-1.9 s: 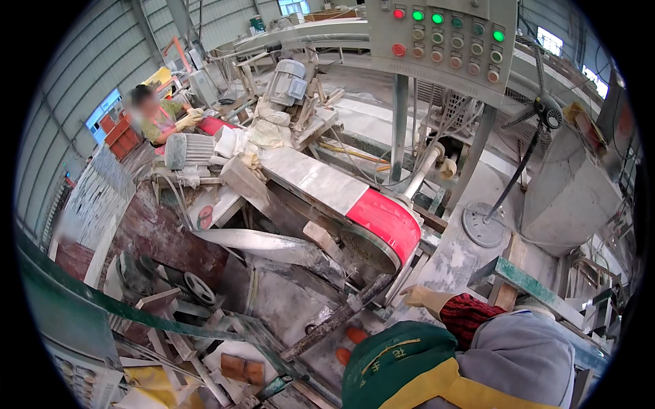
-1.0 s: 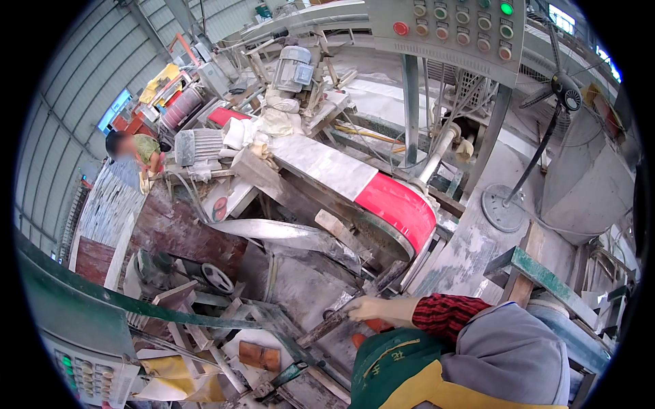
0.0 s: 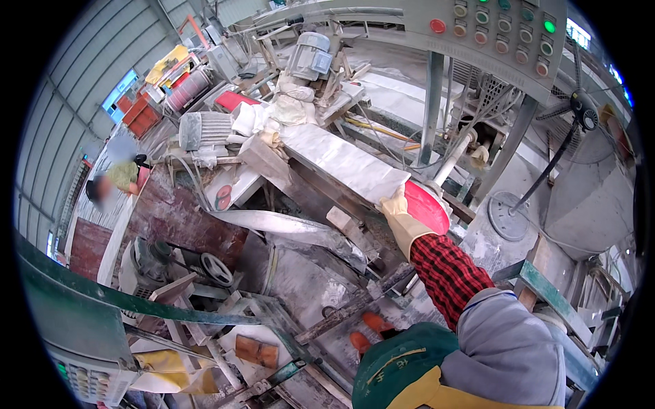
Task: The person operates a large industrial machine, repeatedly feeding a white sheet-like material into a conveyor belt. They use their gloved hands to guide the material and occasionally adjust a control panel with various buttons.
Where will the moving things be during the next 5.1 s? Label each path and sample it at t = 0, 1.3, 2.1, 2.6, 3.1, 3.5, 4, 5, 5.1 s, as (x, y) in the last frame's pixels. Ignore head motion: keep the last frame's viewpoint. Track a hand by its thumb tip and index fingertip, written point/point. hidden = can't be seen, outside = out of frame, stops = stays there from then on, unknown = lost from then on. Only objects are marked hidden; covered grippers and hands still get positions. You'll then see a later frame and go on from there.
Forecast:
white stone tile: (389, 188) (365, 184) stops
right hand: (382, 200)/(397, 183) (439, 292)/(437, 289) (416, 298)/(414, 291) (407, 300)/(403, 293) (409, 305)/(405, 297) (406, 303)/(402, 297) (408, 305)/(403, 299) (403, 299)/(400, 293) (403, 300)/(400, 293)

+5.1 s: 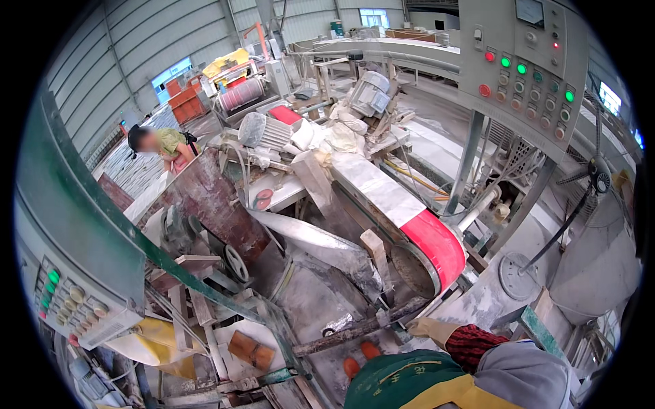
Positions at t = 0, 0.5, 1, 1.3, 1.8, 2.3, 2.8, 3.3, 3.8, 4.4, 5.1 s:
white stone tile: hidden hidden (378, 258) (419, 221) (416, 219) (409, 211) stops
white stone tile: hidden hidden hidden hidden hidden hidden hidden hidden (344, 287) (422, 227) (417, 220)
left hand: outside (259, 398)/(244, 392) (329, 333)/(315, 306) (232, 405)/(223, 400) outside outside outside outside (355, 330)/(340, 304) outside outside
right hand: (408, 332)/(405, 326) (380, 332)/(377, 326) (373, 267)/(383, 245) (412, 232)/(424, 219) (422, 230)/(430, 221) (422, 254)/(421, 246) (423, 288)/(421, 282) (373, 320)/(365, 318) (343, 308)/(345, 283) (416, 234)/(430, 221) (428, 253)/(424, 250)

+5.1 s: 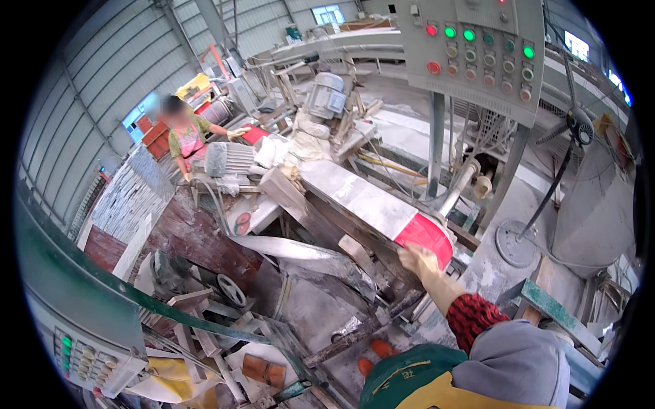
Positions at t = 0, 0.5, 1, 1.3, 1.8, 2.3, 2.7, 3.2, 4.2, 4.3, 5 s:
right hand: (411, 247)/(407, 244) (437, 300)/(440, 305) (389, 315)/(388, 313) (424, 316)/(425, 312) (421, 316)/(424, 316) (420, 322)/(421, 321) (421, 323)/(422, 318) (416, 325)/(414, 323) (419, 321)/(418, 315) (419, 319)/(418, 312) (382, 341)/(378, 336)

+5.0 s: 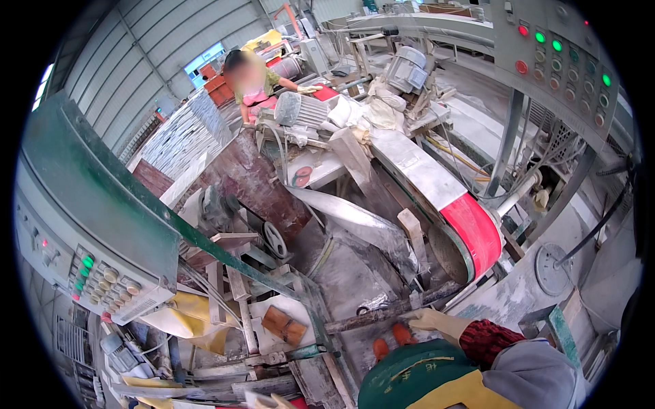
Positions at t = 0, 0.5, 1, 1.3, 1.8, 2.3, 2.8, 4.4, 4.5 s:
white stone tile: hidden (375, 282) (456, 209) (457, 206) (457, 203) (445, 195) stops
left hand: (273, 386)/(255, 385) (386, 312)/(371, 288) (251, 396)/(237, 397) (255, 400)/(242, 402) (256, 396)/(243, 400) (226, 395)/(212, 407) (227, 404)/outside unknown
right hand: (410, 325)/(406, 319) (377, 290)/(380, 262) (452, 217)/(469, 201) (453, 211)/(469, 201) (455, 215)/(459, 206) (452, 299)/(451, 293) (427, 318)/(425, 311) (436, 330)/(433, 323) (433, 331)/(430, 323)

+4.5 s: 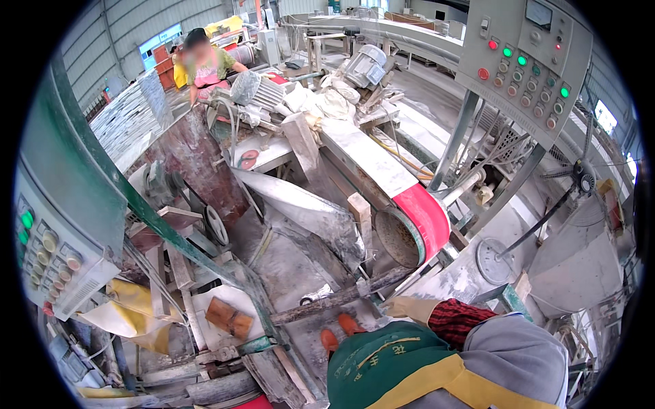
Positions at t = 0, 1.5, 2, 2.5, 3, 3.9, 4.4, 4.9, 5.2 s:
right hand: (387, 315)/(381, 308) (390, 314)/(385, 307) (393, 314)/(387, 308) (362, 311)/(357, 309) (389, 315)/(383, 311) stops

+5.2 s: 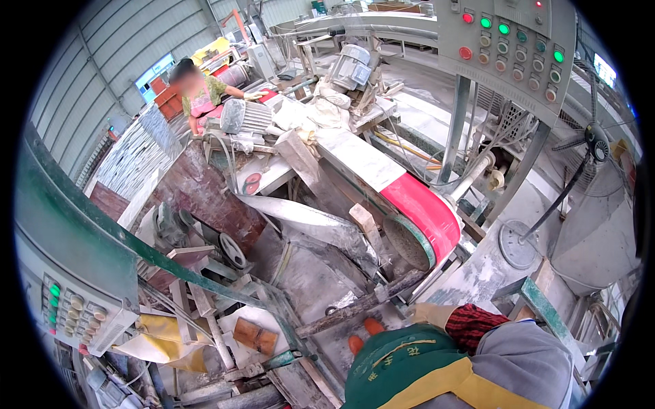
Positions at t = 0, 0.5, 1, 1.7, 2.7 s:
white stone tile: hidden hidden hidden (276, 368) (401, 185)
left hand: outside outside outside (292, 368)/(266, 361) outside
right hand: (409, 319)/(404, 315) (406, 321)/(401, 316) (406, 323)/(399, 318) (342, 319)/(336, 318) (395, 189)/(398, 184)

